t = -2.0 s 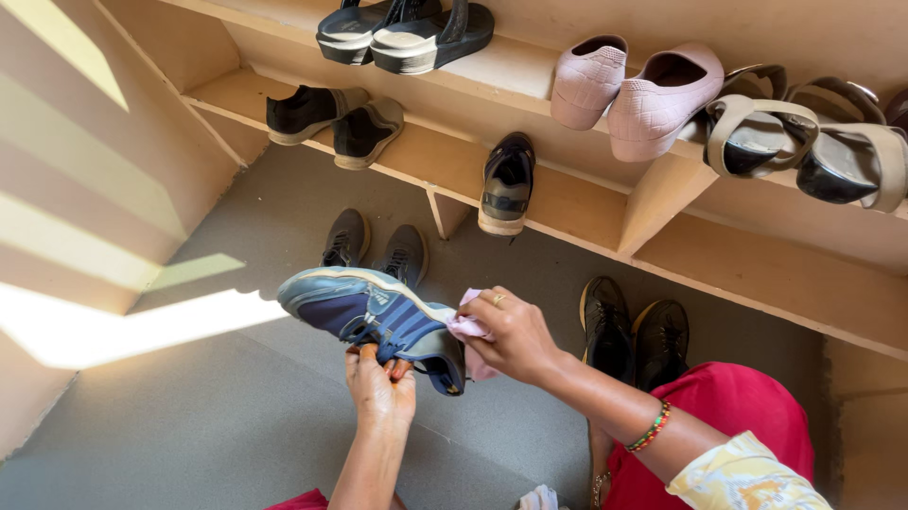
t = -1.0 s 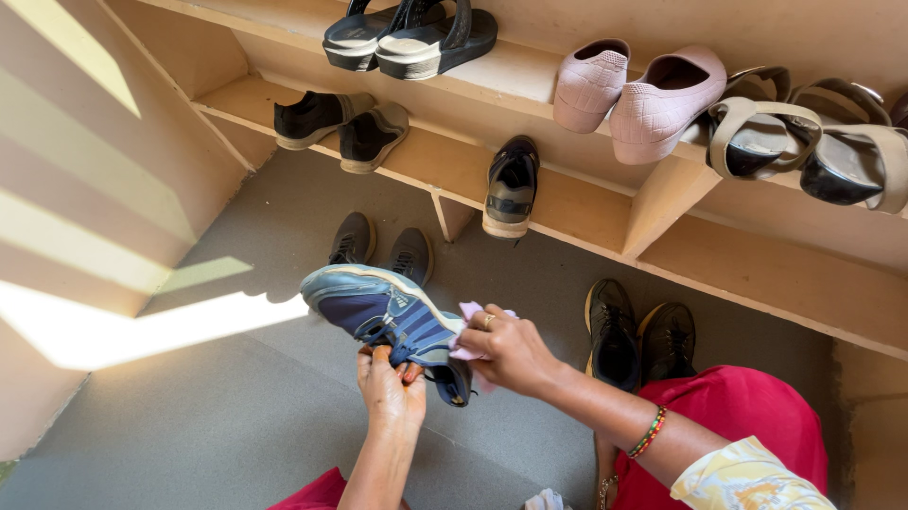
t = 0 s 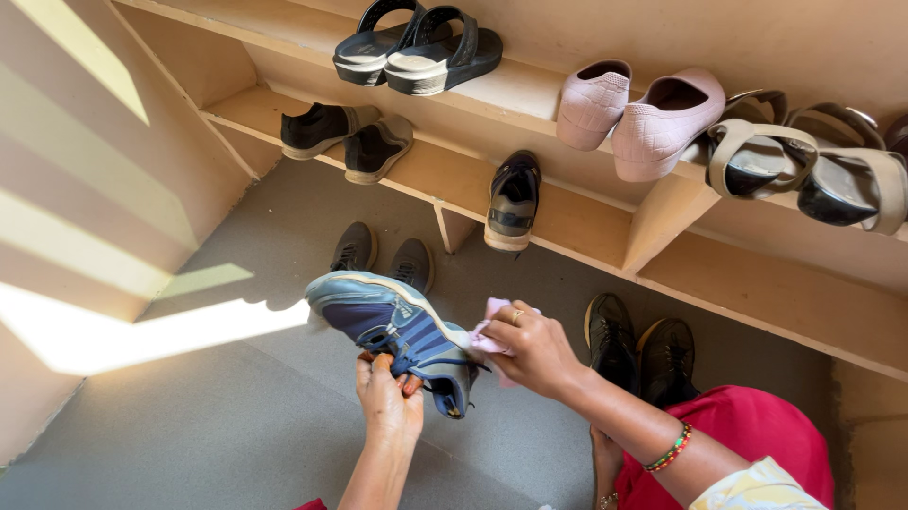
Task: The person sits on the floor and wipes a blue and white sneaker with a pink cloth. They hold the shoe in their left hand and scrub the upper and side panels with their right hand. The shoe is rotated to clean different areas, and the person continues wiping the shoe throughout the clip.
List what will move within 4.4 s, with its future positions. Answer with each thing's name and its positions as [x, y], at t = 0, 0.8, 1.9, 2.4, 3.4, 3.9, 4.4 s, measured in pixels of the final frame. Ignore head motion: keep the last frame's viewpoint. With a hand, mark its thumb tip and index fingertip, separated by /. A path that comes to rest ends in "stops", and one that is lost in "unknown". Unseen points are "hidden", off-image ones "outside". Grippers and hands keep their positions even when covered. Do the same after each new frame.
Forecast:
blue and white sneaker: [394, 326] [393, 324] [362, 327] [397, 328] [402, 329] [394, 327] [375, 333]
pink cloth: [491, 331] [458, 352] [486, 373] [471, 334] [478, 345] [477, 362] [495, 404]
left hand: [388, 350]/[385, 345] [391, 353]/[385, 350] [348, 350]/[349, 346] [393, 354]/[390, 351] [394, 356]/[394, 351] [390, 353]/[391, 348] [366, 353]/[364, 348]
right hand: [482, 351]/[486, 332] [456, 378]/[455, 362] [474, 403]/[475, 397] [472, 358]/[469, 345] [468, 374]/[467, 361] [464, 358]/[469, 341] [495, 410]/[480, 414]

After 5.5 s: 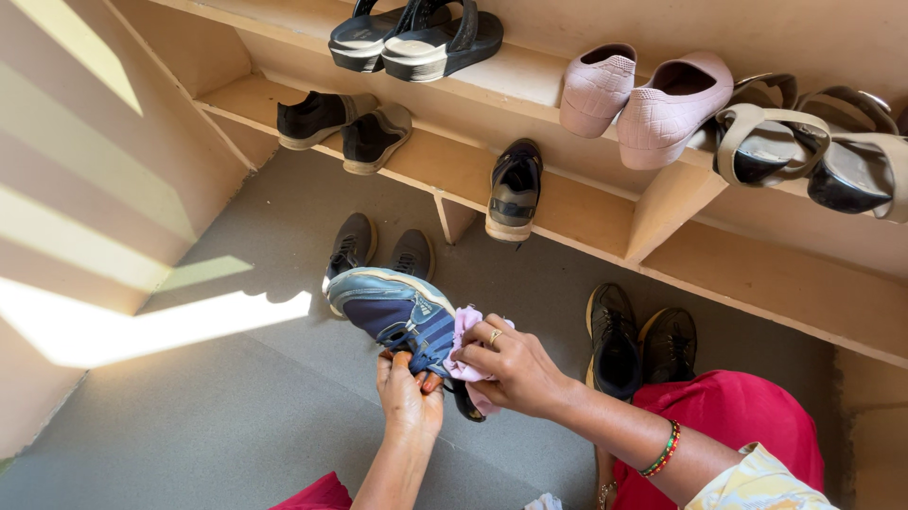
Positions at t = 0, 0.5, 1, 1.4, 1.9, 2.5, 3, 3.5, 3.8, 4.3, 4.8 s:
blue and white sneaker: [404, 320] [392, 320] [375, 323] [396, 321] [395, 322] [378, 320] [383, 323] [384, 313] [390, 313] [379, 316] [383, 318]
pink cloth: [467, 354] [485, 346] [499, 372] [466, 345] [481, 339] [483, 332] [495, 332] [503, 343] [482, 334] [493, 327] [493, 357]
left hand: [404, 347]/[401, 345] [386, 343]/[382, 337] [366, 342]/[364, 340] [400, 351]/[396, 348] [394, 348]/[389, 346] [369, 343]/[368, 338] [380, 344]/[376, 343] [375, 333]/[375, 328] [389, 332]/[382, 328] [371, 334]/[370, 330] [379, 338]/[371, 335]
right hand: [472, 381]/[460, 360] [475, 349]/[478, 328] [491, 390]/[488, 378] [469, 380]/[458, 362] [474, 359]/[470, 334] [474, 342]/[477, 321] [496, 367]/[492, 344] [488, 335]/[489, 322] [471, 331]/[474, 315] [487, 339]/[488, 319] [482, 368]/[474, 351]

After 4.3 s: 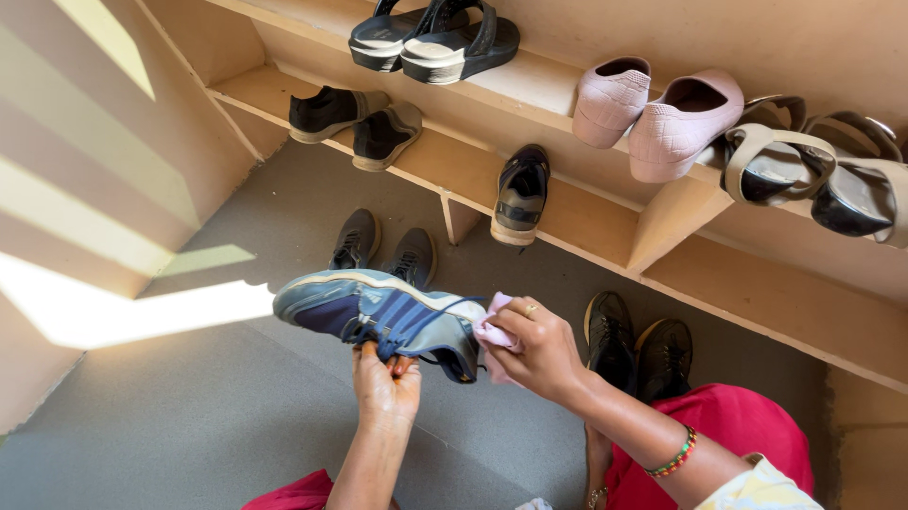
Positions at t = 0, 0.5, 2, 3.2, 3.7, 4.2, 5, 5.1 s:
blue and white sneaker: [380, 315] [384, 317] [451, 359] [442, 371] [428, 363] [445, 337] [445, 333] [455, 341]
pink cloth: [495, 331] [493, 362] [502, 358] [548, 336] [513, 329] [498, 343] [511, 313] [518, 290]
left hand: [371, 332]/[370, 328] [379, 336]/[371, 333] [436, 368]/[430, 359] [440, 370]/[435, 358] [411, 352]/[405, 346] [419, 349]/[419, 349] [429, 347]/[421, 345] [444, 351]/[436, 346]
right hand: [489, 343]/[491, 323] [481, 372]/[474, 355] [500, 358]/[486, 343] [545, 326]/[525, 313] [500, 362]/[493, 335] [487, 367]/[485, 346] [513, 343]/[505, 313] [514, 321]/[507, 292]

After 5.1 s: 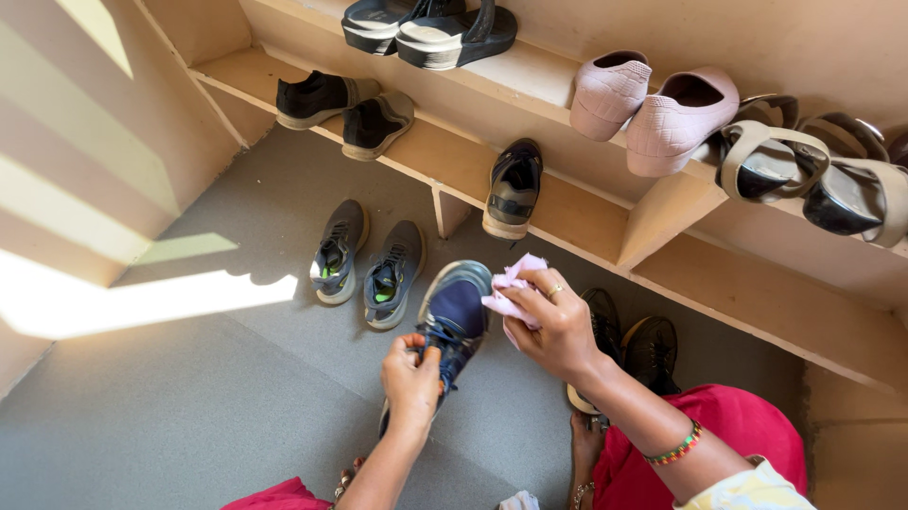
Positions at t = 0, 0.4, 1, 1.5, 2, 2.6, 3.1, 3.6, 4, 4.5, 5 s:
blue and white sneaker: [447, 337] [444, 348] [454, 349] [456, 334] [437, 331] [449, 296] [445, 265] [435, 269] [396, 261] [392, 267] [416, 280]
pink cloth: [514, 288] [484, 342] [515, 316] [507, 289] [510, 295] [521, 332] [541, 278] [491, 287] [490, 307] [486, 335] [470, 294]
left hand: [436, 347]/[428, 342] [444, 353]/[435, 346] [448, 351]/[442, 346] [428, 336]/[429, 335] [411, 330]/[414, 335] [429, 298]/[429, 306] [409, 260]/[417, 265] [405, 274]/[404, 261] [362, 272]/[361, 253] [354, 273]/[354, 258] [385, 285]/[381, 271]
right hand: [508, 318]/[503, 289] [481, 374]/[471, 352] [490, 350]/[483, 330] [496, 316]/[492, 281] [506, 324]/[501, 287] [526, 352]/[508, 326] [528, 258]/[528, 255] [480, 264]/[485, 256] [477, 294]/[480, 284] [474, 342]/[477, 333] [454, 305]/[457, 293]

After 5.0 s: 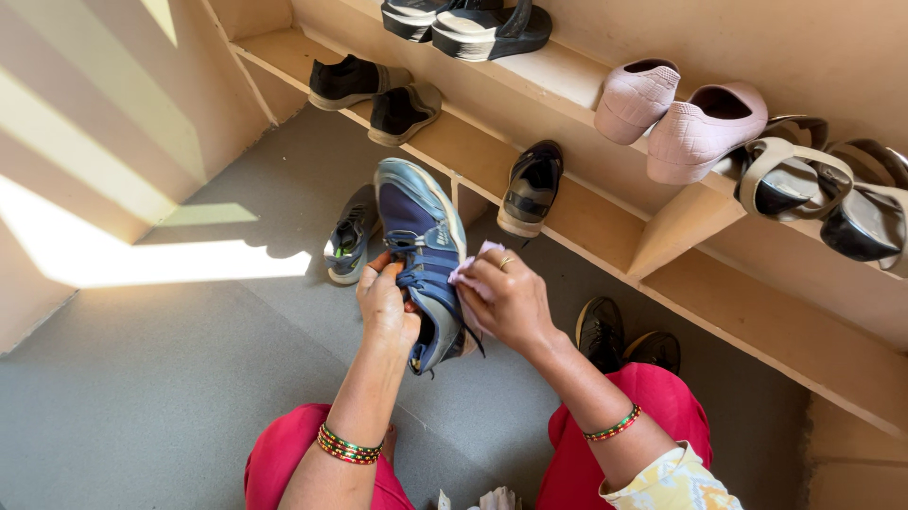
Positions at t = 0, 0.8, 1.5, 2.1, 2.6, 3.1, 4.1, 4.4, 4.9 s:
blue and white sneaker: [424, 261] [397, 251] [403, 250] [396, 259] [403, 259] [416, 257] [393, 256] [405, 254] [392, 253]
pink cloth: [474, 273] [483, 305] [493, 296] [475, 320] [468, 305] [458, 291] [473, 323] [454, 295] [471, 296]
left hand: [394, 262]/[392, 249] [370, 259]/[366, 251] [377, 258]/[371, 252] [371, 268]/[367, 260] [384, 266]/[377, 261] [398, 271]/[392, 263] [367, 270]/[363, 260] [387, 266]/[381, 257] [375, 264]/[371, 257]
right hand: [457, 283]/[461, 272] [462, 329]/[469, 319] [469, 319]/[473, 309] [461, 335]/[467, 329] [442, 334]/[448, 321] [439, 318]/[444, 296] [464, 326]/[470, 317] [438, 321]/[444, 305] [457, 312]/[464, 300]

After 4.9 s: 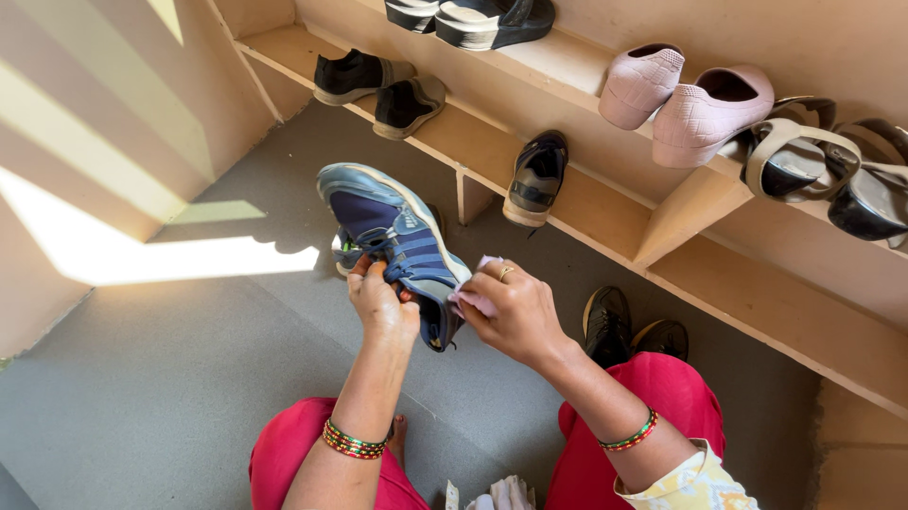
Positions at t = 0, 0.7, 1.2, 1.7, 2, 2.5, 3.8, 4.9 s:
blue and white sneaker: [396, 246] [408, 249] [405, 251] [413, 256] [413, 255] [423, 265] [454, 277] [448, 295]
pink cloth: [475, 288] [469, 277] [488, 309] [479, 297] [487, 280] [489, 314] [532, 252] [494, 343]
left hand: [379, 258]/[374, 251] [392, 260]/[383, 255] [385, 263]/[379, 253] [393, 263]/[385, 259] [391, 265]/[383, 259] [399, 265]/[393, 255] [425, 277]/[426, 267] [434, 271]/[451, 268]
right hand: [461, 304]/[467, 292] [451, 300]/[458, 287] [477, 313]/[488, 306] [460, 319]/[466, 311] [472, 295]/[480, 285] [484, 323]/[488, 317] [521, 244]/[529, 230] [484, 341]/[473, 322]

